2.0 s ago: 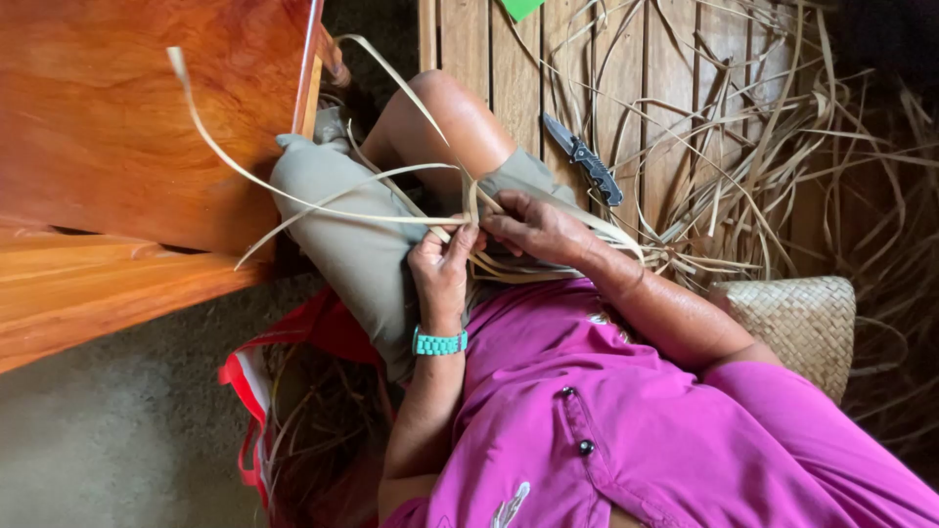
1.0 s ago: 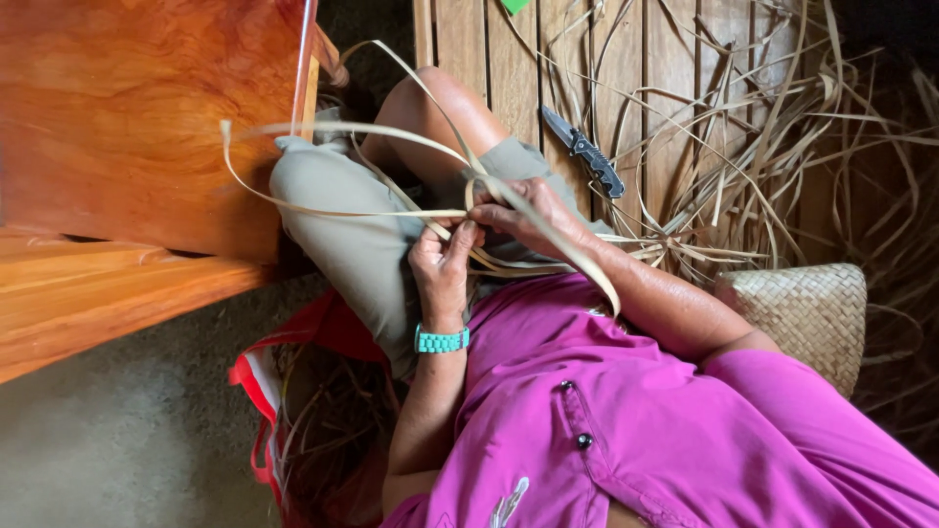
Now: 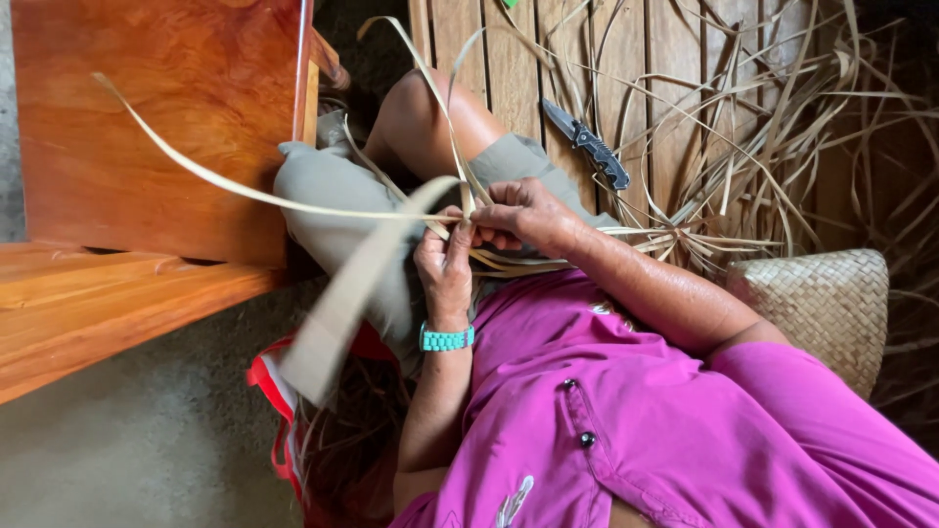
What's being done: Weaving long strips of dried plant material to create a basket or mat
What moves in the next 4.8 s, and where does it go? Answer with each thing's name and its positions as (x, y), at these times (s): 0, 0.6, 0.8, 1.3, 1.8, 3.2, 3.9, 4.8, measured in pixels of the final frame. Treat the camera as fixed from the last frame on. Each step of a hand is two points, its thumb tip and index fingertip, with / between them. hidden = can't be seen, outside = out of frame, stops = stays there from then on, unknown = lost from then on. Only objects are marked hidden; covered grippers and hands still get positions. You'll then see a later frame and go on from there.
long pale dried plant strip: hidden hidden hidden hidden hidden hidden (459, 235) (425, 281)
left hand: (471, 218)/(473, 216) (458, 219)/(465, 223) (457, 217)/(460, 211) (462, 216)/(469, 227) (462, 220)/(474, 242) (457, 218)/(464, 220) (454, 229)/(460, 222) (353, 279)/(354, 269)
right hand: (478, 215)/(485, 225) (620, 72)/(609, 82) (782, 11)/(773, 2) (485, 208)/(485, 210) (481, 218)/(494, 219) (471, 225)/(475, 234) (477, 221)/(484, 226) (476, 223)/(483, 228)

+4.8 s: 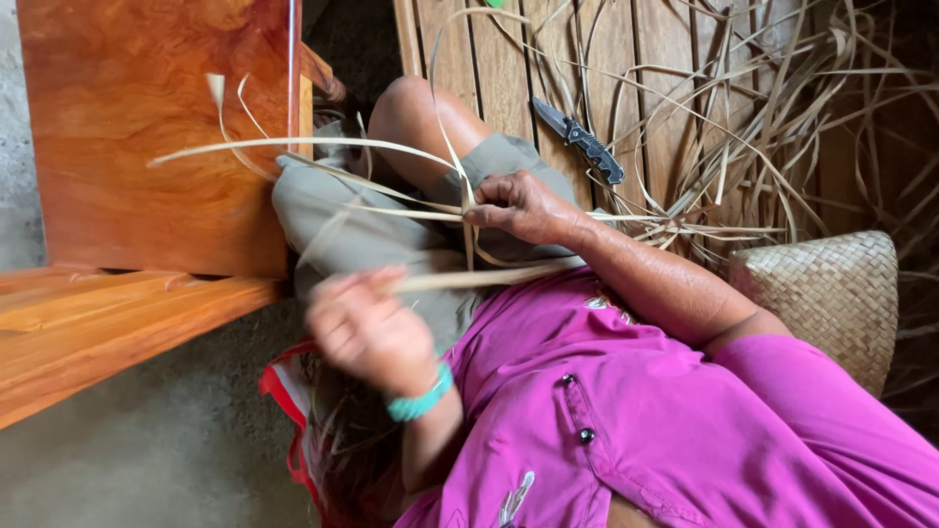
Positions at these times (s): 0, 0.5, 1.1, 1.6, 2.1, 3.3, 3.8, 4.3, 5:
long pale dried plant strip: (418, 282) outside (437, 213) (441, 208) (430, 208) hidden hidden hidden hidden
left hand: (347, 283)/(348, 273) (272, 346)/(270, 340) (439, 218)/(432, 207) (446, 224)/(450, 212) (448, 212)/(446, 201) (450, 215)/(446, 212) (453, 222)/(446, 216) (455, 221)/(452, 215) (451, 221)/(445, 219)

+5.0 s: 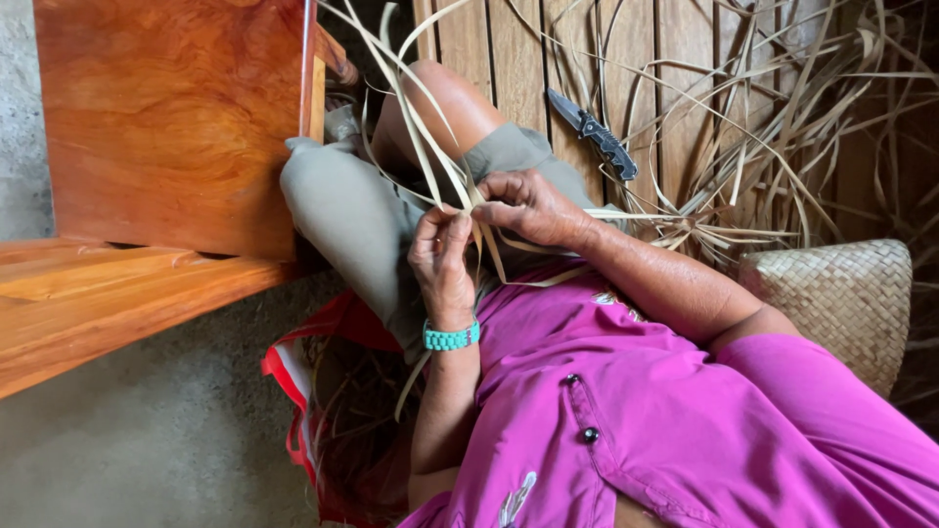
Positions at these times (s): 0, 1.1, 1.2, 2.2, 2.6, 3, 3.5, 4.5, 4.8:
bunch of interwoven dried plant strips: (471, 210) (459, 223) stops
left hand: (466, 216)/(459, 213) (454, 227)/(456, 230) (453, 227)/(454, 232) (463, 232)/(468, 227) (465, 230)/(471, 222) (470, 233)/(472, 223) (465, 233)/(467, 226) (457, 227)/(469, 231) (456, 226)/(470, 237)
right hand: (478, 221)/(481, 221) (465, 226)/(473, 232) (468, 228)/(472, 232) (476, 234)/(473, 230) (471, 227)/(468, 217) (476, 224)/(471, 216) (478, 222)/(473, 213) (474, 249)/(464, 228) (473, 252)/(465, 233)

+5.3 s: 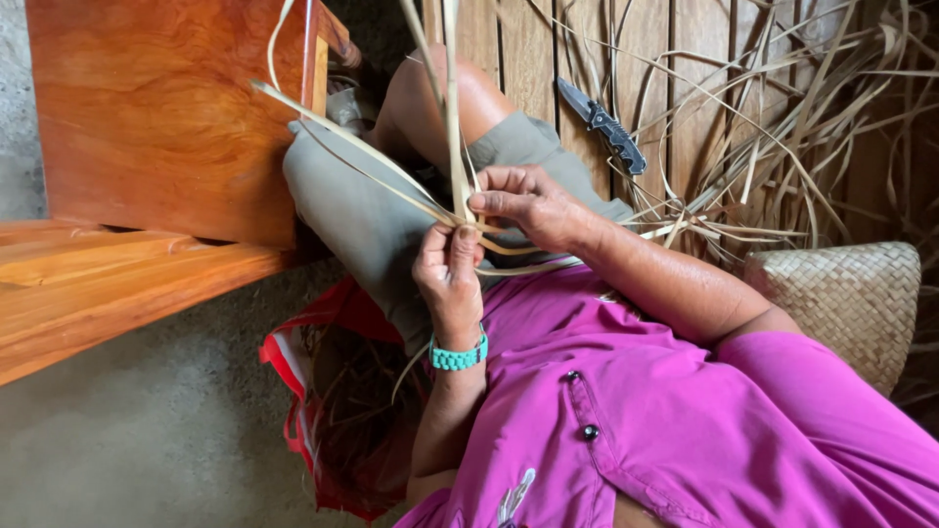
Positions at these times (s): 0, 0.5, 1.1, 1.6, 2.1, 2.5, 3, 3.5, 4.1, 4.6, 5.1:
left hand: (468, 223)/(477, 230) (459, 221)/(471, 229) (457, 220)/(467, 228) (466, 221)/(470, 227) (453, 224)/(465, 225) (455, 224)/(462, 218) (459, 216)/(464, 213) (452, 221)/(451, 217) (467, 229)/(466, 223) stops
right hand: (475, 203)/(474, 206) (476, 208)/(477, 205) (481, 205)/(483, 200) (459, 204)/(461, 203) (467, 232)/(461, 226) (475, 218)/(471, 218) (477, 206)/(479, 214) (475, 215)/(473, 213) (481, 203)/(471, 201) (477, 217)/(474, 207) (483, 205)/(476, 218)

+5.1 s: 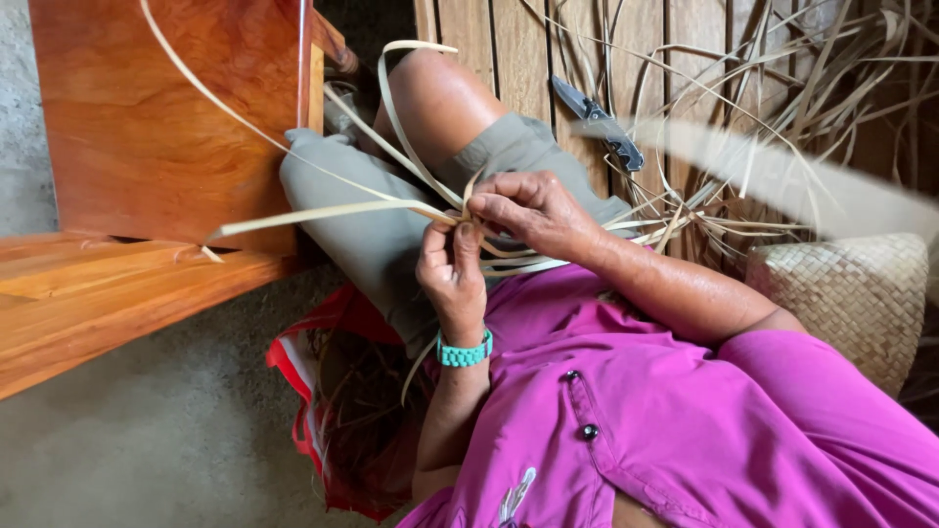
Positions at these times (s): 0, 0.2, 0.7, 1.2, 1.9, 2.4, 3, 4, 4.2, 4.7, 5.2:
left hand: (469, 227)/(468, 224) (462, 225)/(464, 224) (461, 220)/(468, 224) (461, 225)/(466, 217) (454, 221)/(465, 227) (465, 222)/(475, 237) (466, 223)/(479, 241) (468, 231)/(475, 243) (460, 232)/(469, 241) stops
right hand: (477, 206)/(471, 218) (479, 214)/(471, 219) (473, 209)/(470, 209) (475, 207)/(466, 207) (472, 212)/(474, 208) (472, 207)/(479, 205) (480, 204)/(476, 193) (478, 211)/(477, 209) (481, 235)/(476, 215) (475, 215)/(474, 215) (475, 208)/(474, 212)

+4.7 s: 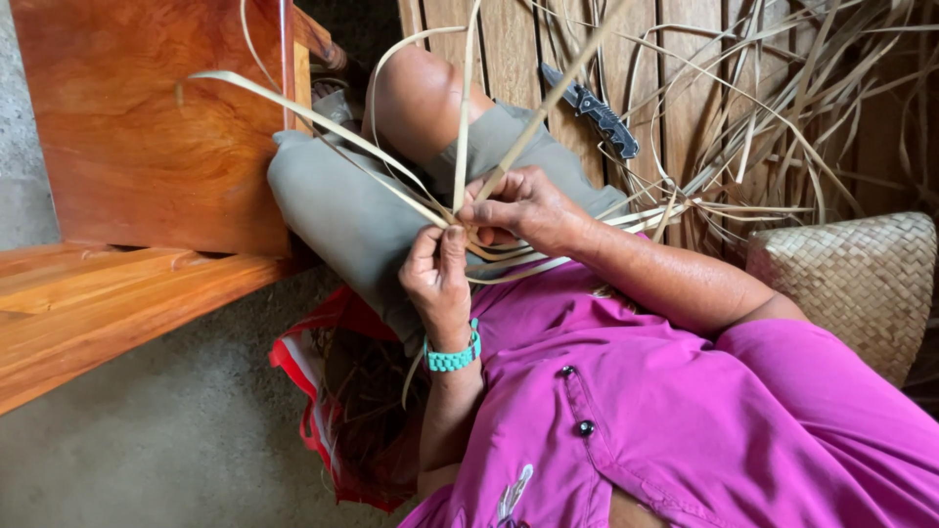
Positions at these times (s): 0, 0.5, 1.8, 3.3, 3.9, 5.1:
left hand: (456, 229)/(462, 243) (468, 237)/(462, 236) (446, 227)/(451, 228) (447, 226)/(439, 217) (442, 216)/(445, 209) (441, 223)/(451, 215)

